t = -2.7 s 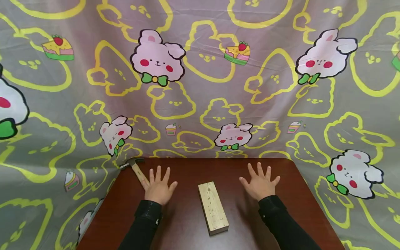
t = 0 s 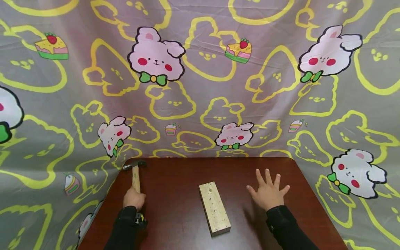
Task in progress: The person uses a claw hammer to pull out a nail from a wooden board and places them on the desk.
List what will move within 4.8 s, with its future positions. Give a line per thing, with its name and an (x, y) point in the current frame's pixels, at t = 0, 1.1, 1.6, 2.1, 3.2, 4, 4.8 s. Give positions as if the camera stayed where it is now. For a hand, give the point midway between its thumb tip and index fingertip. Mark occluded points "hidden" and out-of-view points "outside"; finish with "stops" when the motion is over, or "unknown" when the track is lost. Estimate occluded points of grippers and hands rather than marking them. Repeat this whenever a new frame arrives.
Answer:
claw hammer with wooden handle: (136, 182) (141, 153) (166, 151) (192, 158) (219, 178) (224, 189) (226, 186)
left hand: (137, 193) (134, 173) (154, 175) (173, 179) (194, 192) (198, 200) (198, 193)
right hand: (248, 177) (249, 173) (256, 159) (257, 148) (209, 173) (219, 196) (224, 193)

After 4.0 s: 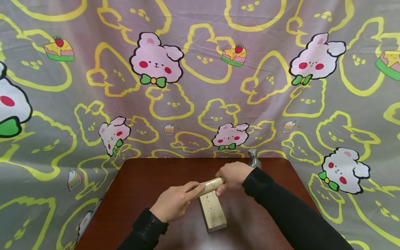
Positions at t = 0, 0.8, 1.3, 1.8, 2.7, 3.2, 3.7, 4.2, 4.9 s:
claw hammer with wooden handle: (219, 183) (221, 180) (231, 150) (241, 130) (247, 129) (237, 140) (210, 170) (205, 177) (206, 175)
light wooden board: (212, 206) (212, 206) (212, 206) (212, 206) (211, 205) (214, 206) (219, 210) stops
left hand: (195, 194) (194, 187) (174, 176) (191, 188) (203, 210) (207, 212) (212, 217) stops
right hand: (215, 191) (220, 188) (230, 164) (239, 147) (239, 150) (231, 159) (212, 186) (206, 190) (205, 185)

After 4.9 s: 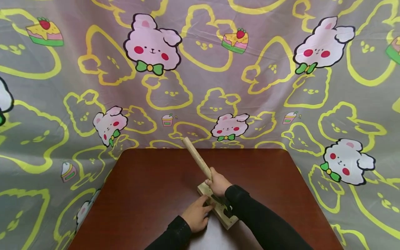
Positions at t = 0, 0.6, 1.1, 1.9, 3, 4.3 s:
claw hammer with wooden handle: (204, 167) (203, 164) (209, 165) (211, 172) stops
left hand: (209, 210) (209, 210) (208, 211) (203, 202) (202, 201) (201, 199)
right hand: (204, 178) (202, 175) (205, 174) (192, 142) (194, 143) (198, 146)

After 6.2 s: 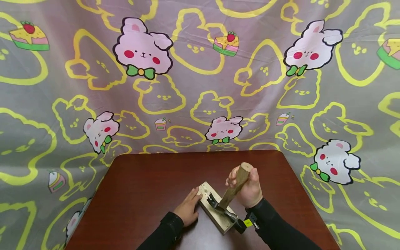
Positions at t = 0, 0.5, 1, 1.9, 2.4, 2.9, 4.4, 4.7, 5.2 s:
claw hammer with wooden handle: (232, 192) (236, 187) (239, 157) (238, 150) (235, 152) (232, 156) (242, 159) (244, 161) (249, 162)
light wooden board: (217, 207) (215, 209) (214, 210) (209, 224) stops
thin metal nail: hidden (206, 202) (201, 176) (199, 179) (194, 183) (202, 181) (116, 198) (118, 204) (119, 206)
left hand: (197, 204) (197, 204) (196, 205) (196, 179) (201, 180) (199, 180) (115, 200) (117, 209) (117, 212)
right hand: (240, 174) (252, 165) (263, 128) (258, 111) (255, 112) (248, 119) (256, 125) (259, 125) (261, 128)

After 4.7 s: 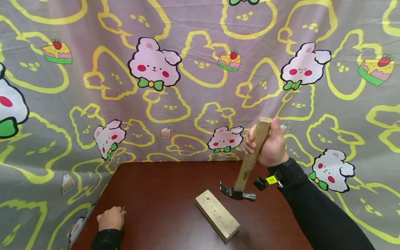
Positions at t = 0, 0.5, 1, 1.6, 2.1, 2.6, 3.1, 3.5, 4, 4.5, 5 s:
claw hammer with wooden handle: (249, 162) (252, 164) (250, 164) (250, 165) (253, 166) (246, 169) (235, 170) (234, 172) (232, 173) (217, 178) (187, 192)
thin metal nail: (123, 209) (123, 211) (122, 217) hidden hidden hidden (123, 225) stops
left hand: (121, 214) (121, 217) (121, 224) (120, 226) (122, 219) (158, 167) (224, 181) (230, 184) (225, 184) (213, 185) (183, 197)
right hand: (261, 131) (263, 133) (261, 134) (260, 135) (264, 135) (256, 137) (242, 140) (242, 141) (237, 139) (227, 133) (252, 130)

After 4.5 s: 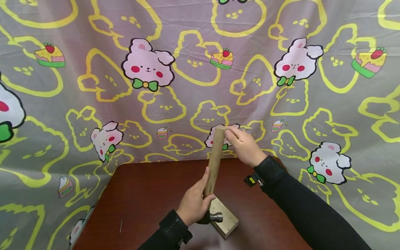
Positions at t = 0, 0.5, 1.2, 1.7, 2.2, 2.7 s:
claw hammer with wooden handle: (212, 175) (184, 190) (171, 206) (165, 211) stops
left hand: (209, 182) (180, 195) (168, 210) (162, 212) (161, 215) (163, 217)
right hand: (220, 130) (246, 127) (260, 138) (264, 140) (269, 143) (267, 145)

